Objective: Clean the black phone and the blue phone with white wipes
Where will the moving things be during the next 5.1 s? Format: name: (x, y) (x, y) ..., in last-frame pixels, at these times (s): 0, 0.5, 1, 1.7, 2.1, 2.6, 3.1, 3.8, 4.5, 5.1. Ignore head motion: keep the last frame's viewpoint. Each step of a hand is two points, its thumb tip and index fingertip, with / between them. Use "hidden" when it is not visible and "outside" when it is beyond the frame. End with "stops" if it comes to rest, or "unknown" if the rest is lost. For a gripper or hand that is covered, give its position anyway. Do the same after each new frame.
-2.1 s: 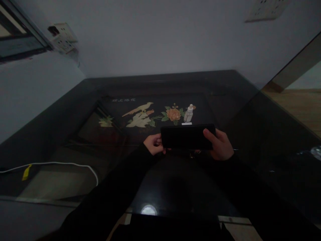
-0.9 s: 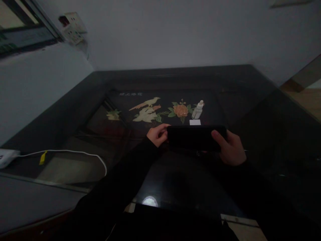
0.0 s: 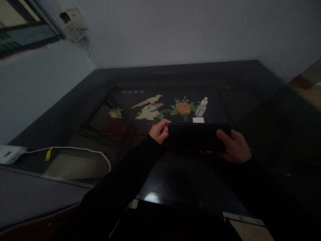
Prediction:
black smartphone: (199, 137) (198, 132) (199, 132) (190, 135) (166, 124) (159, 127) (162, 123) (167, 124) stops
dark phone case: (199, 139) (198, 135) (198, 134) (193, 135) (190, 128) (180, 129) (179, 126) (184, 124) stops
left hand: (169, 128)/(172, 127) (179, 143)/(176, 114) (176, 142)/(175, 118) (190, 151)/(169, 113) (144, 109)/(163, 107) (160, 117)/(156, 113) (163, 115)/(161, 107) (168, 117)/(158, 112) (200, 110)/(195, 107) (202, 111)/(196, 107)
right hand: (216, 129)/(214, 131) (215, 124)/(211, 127) (218, 124)/(212, 127) (204, 130)/(200, 130) (202, 130)/(199, 121) (187, 144)/(186, 135) (186, 143)/(188, 141) (194, 129)/(197, 129) (197, 100)/(202, 100) (200, 100)/(201, 101)

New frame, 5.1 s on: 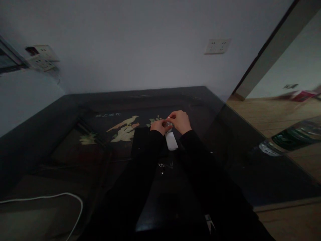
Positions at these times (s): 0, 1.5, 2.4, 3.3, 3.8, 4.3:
dark phone case: (158, 141) (158, 141) (158, 141) (158, 141) (158, 143) (157, 151)
white wipe: (172, 141) (172, 141) (172, 141) (171, 143) (175, 138) (165, 141)
left hand: (172, 127)/(167, 124) (172, 127)/(169, 125) (173, 126)/(169, 126) (152, 130)/(150, 129) (152, 128)/(152, 126) (155, 132)/(153, 129)
right hand: (167, 119)/(169, 119) (174, 111)/(175, 112) (168, 119)/(170, 116) (172, 138)/(174, 134) (172, 133)/(172, 130) (168, 137)/(164, 136)

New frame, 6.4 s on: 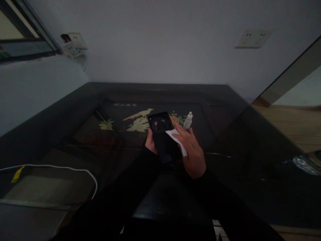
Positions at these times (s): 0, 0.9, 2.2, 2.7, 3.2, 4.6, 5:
dark phone case: (164, 137) (163, 135) (174, 137) (166, 135) (163, 137) (164, 138) (168, 140)
white wipe: (177, 141) (171, 152) (184, 139) (172, 149) (172, 159) (171, 160) (177, 162)
left hand: (150, 128)/(165, 124) (156, 134)/(156, 121) (170, 139)/(168, 126) (157, 136)/(163, 123) (153, 126)/(160, 123) (154, 126)/(165, 123) (160, 126)/(173, 127)
right hand: (180, 145)/(171, 135) (171, 148)/(163, 150) (186, 135)/(177, 135) (170, 145)/(163, 147) (173, 159)/(167, 159) (174, 161)/(167, 157) (178, 161)/(172, 162)

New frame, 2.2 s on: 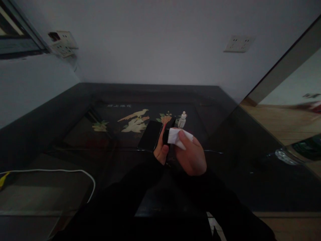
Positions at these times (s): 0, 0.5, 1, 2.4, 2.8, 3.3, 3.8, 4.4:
dark phone case: (169, 136) (161, 135) (159, 137) (159, 138) (163, 139) (164, 139) (165, 143) (167, 152)
white wipe: (178, 137) (167, 148) (168, 158) (166, 159) (172, 160) (172, 161) (175, 155) (184, 139)
left hand: (165, 138)/(163, 126) (153, 136)/(157, 123) (148, 126)/(155, 123) (149, 126)/(160, 123) (155, 126)/(168, 127) (156, 126)/(171, 129) (160, 129)/(170, 129) (165, 133)/(178, 140)
right hand: (180, 133)/(171, 134) (165, 143)/(158, 146) (168, 158)/(162, 158) (169, 159)/(163, 156) (173, 159)/(167, 160) (174, 157)/(167, 158) (177, 152)/(171, 153) (184, 142)/(178, 142)

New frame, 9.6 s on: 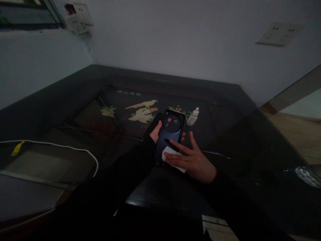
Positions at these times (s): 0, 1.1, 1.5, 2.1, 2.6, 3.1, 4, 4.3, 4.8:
dark phone case: (169, 137) (169, 137) (166, 136) (161, 130) (165, 134) (170, 137) (173, 141) stops
white wipe: (173, 159) (171, 144) (170, 138) (169, 147) (172, 133) (171, 131) (177, 127) stops
left hand: (162, 122)/(182, 127) (154, 124)/(170, 121) (152, 124)/(161, 120) (145, 121)/(156, 115) unknown
right hand: (178, 161)/(165, 161) (174, 153)/(164, 142) (172, 148)/(165, 134) (170, 154)/(166, 138) (173, 141)/(171, 125) (171, 140)/(171, 123) (177, 135)/(177, 118) (179, 136)/(178, 118) (177, 137)/(176, 120)

